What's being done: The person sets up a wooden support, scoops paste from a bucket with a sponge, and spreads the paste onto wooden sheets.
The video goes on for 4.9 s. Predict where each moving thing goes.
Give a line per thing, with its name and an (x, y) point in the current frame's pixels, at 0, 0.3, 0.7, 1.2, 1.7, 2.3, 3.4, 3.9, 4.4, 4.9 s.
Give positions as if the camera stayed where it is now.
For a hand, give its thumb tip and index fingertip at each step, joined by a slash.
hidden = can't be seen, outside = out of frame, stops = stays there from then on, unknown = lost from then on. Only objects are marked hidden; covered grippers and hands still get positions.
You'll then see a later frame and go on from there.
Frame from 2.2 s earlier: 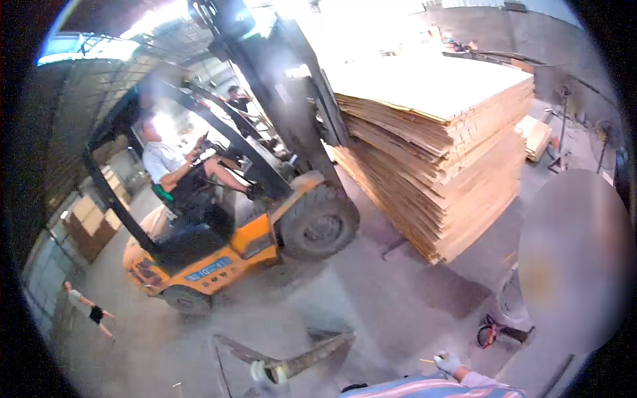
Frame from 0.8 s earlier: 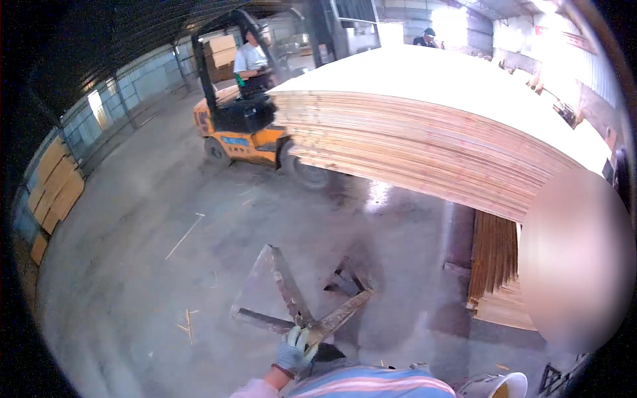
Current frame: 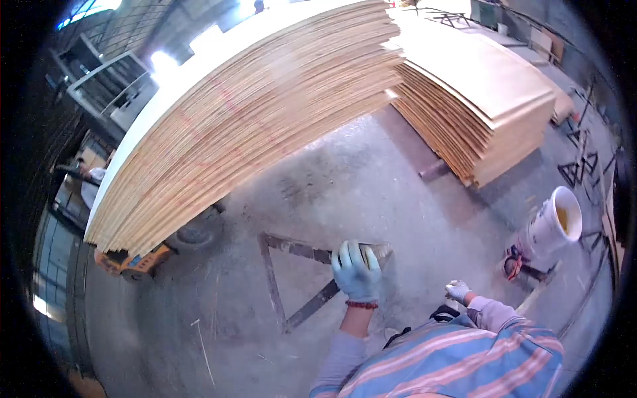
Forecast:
sawhorse support with triangular legs: (366, 257) (376, 227) (366, 220) (345, 240) (343, 204) (328, 192) (385, 164) stops
hand scraper for yellow paste: hidden (425, 273) (399, 255) hidden hidden hidden (445, 229) (532, 241) (591, 204) (582, 208)
left hand: (368, 246)/(356, 239) (376, 203)/(365, 197) (352, 191)/(342, 185) (328, 171)/(322, 168) (261, 177)/(262, 181) (241, 203)/(244, 208) (391, 171)/(388, 173) (472, 180)/(468, 181) (520, 170)/(519, 173) (526, 180)/(521, 182)
right hand: (445, 286)/(446, 289) (425, 272)/(424, 275) (402, 243)/(400, 249) (382, 226)/(371, 232) (372, 181)/(365, 190) (332, 167)/(329, 172) (450, 227)/(445, 233) (536, 237)/(531, 240) (590, 200)/(589, 203) (572, 229)/(569, 230)

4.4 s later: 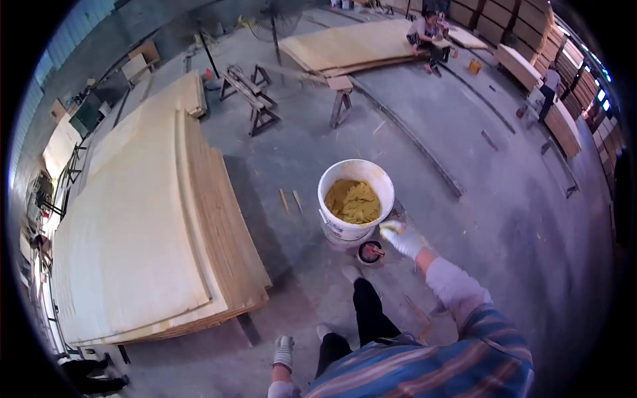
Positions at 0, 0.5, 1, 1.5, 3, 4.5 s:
hand scraper for yellow paste: (389, 229) (362, 215) (343, 206) hidden (174, 171) (128, 323)
left hand: (286, 338)/(287, 334) (318, 359)/(317, 360) (308, 311)/(309, 312) (350, 345)/(350, 348) (151, 286)/(142, 284) (121, 311)/(115, 302)
right hand: (382, 232)/(381, 229) (370, 217)/(367, 220) (344, 207)/(342, 206) (341, 214)/(338, 215) (171, 171)/(173, 169) (131, 334)/(128, 325)

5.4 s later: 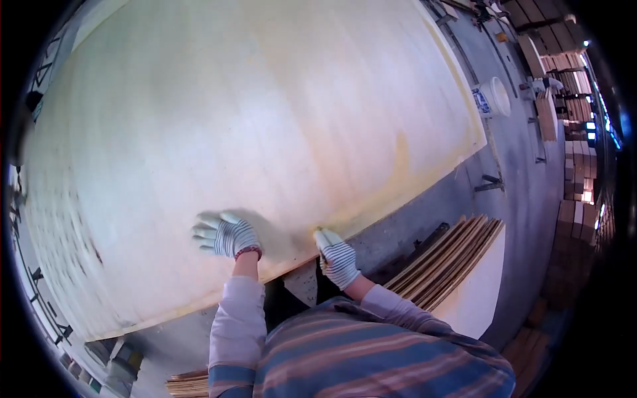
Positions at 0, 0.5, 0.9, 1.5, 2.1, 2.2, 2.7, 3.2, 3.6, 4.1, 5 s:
hand scraper for yellow paste: (320, 237) (275, 23) (304, 140) (306, 223) (130, 323) (117, 305) (66, 146) (132, 328) (74, 266) (69, 277) (38, 262)
left hand: (222, 213)/(198, 214) (170, 165)/(148, 160) (172, 163)/(149, 161) (120, 285)/(108, 279) (100, 278)/(88, 268) (83, 272)/(73, 267) (74, 271)/(66, 271) (77, 274)/(69, 271) (75, 312)/(70, 311) (76, 312)/(70, 310) (59, 307)/(61, 305)
right hand: (327, 241)/(323, 232) (268, 17)/(266, 17) (305, 145)/(297, 139) (302, 226)/(303, 217) (134, 325)/(130, 318) (117, 304)/(116, 298) (66, 150)/(69, 146) (134, 330)/(129, 324) (71, 265)/(73, 258) (69, 280)/(69, 274) (39, 266)/(39, 263)

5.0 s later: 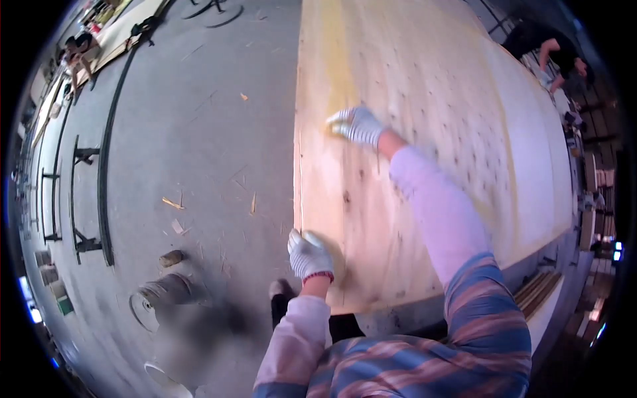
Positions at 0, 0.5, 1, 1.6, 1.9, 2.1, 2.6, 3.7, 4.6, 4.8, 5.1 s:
hand scraper for yellow paste: (335, 123) (327, 315) (394, 284) outside (163, 396) (177, 384) (189, 379) outside outside outside outside
left hand: (306, 233)/(295, 231) (305, 227)/(299, 220) (303, 223)/(306, 220) (305, 365)/(318, 360) outside outside (308, 373)/(318, 366) outside outside outside outside/(449, 397)
right hand: (334, 132)/(329, 127) (331, 321)/(334, 313) (392, 287)/(392, 282) outside (163, 397)/(164, 397) (178, 385)/(178, 385) (190, 380)/(194, 383) outside outside outside outside

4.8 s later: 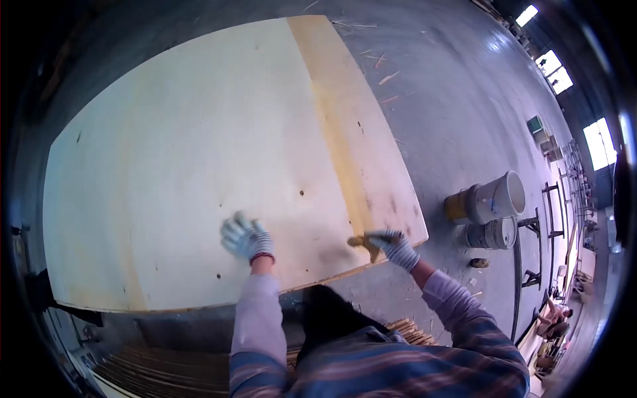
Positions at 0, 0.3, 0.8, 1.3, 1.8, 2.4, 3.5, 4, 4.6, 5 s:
hand scraper for yellow paste: (369, 242) (342, 123) (354, 226) (345, 224) (268, 281) (258, 288) (393, 237) (256, 276) (216, 297) (195, 302)
left hand: (256, 222)/(238, 213) (246, 221)/(226, 214) (245, 225)/(226, 217) (195, 255)/(180, 246) (192, 257)/(180, 241) (168, 251)/(155, 238) (167, 255)/(153, 251) (158, 267)/(147, 256) (131, 270)/(120, 259) (120, 265)/(110, 257)
right hand: (372, 240)/(367, 236) (345, 118)/(340, 119) (363, 236)/(354, 228) (345, 221)/(344, 214) (273, 285)/(271, 278) (263, 293)/(258, 285) (397, 241)/(395, 231) (256, 271)/(255, 264) (215, 295)/(218, 288) (202, 310)/(193, 301)

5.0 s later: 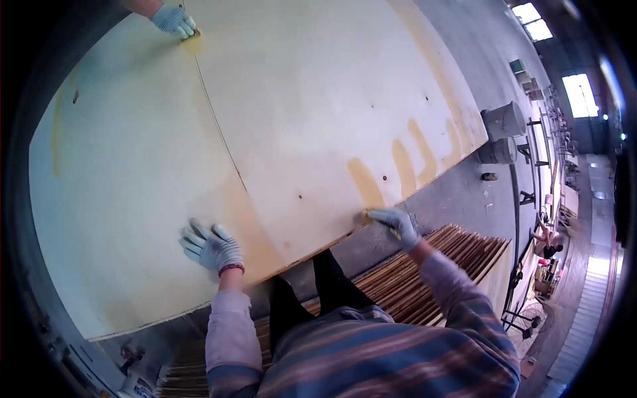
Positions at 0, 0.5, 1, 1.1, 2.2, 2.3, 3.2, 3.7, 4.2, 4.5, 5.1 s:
hand scraper for yellow paste: (370, 216) (210, 59) (234, 166) (248, 206) (203, 301) (194, 311) (114, 335) (55, 182) (83, 291) (113, 339) (44, 111)
left hand: (214, 225)/(192, 219) (151, 210)/(134, 209) (153, 209)/(135, 211) (154, 209)/(136, 210) (135, 297)/(120, 290) (131, 303)/(117, 291) (98, 309)/(89, 297) (65, 281)/(60, 278) (67, 279)/(61, 278) (69, 284)/(63, 279) (57, 232)/(52, 229)
right hand: (381, 221)/(371, 214) (211, 51)/(205, 54) (241, 168)/(229, 167) (259, 209)/(245, 206) (206, 304)/(202, 297) (197, 315)/(194, 308) (122, 345)/(113, 335) (51, 180)/(54, 176) (88, 296)/(81, 292) (117, 344)/(113, 339) (43, 110)/(45, 106)

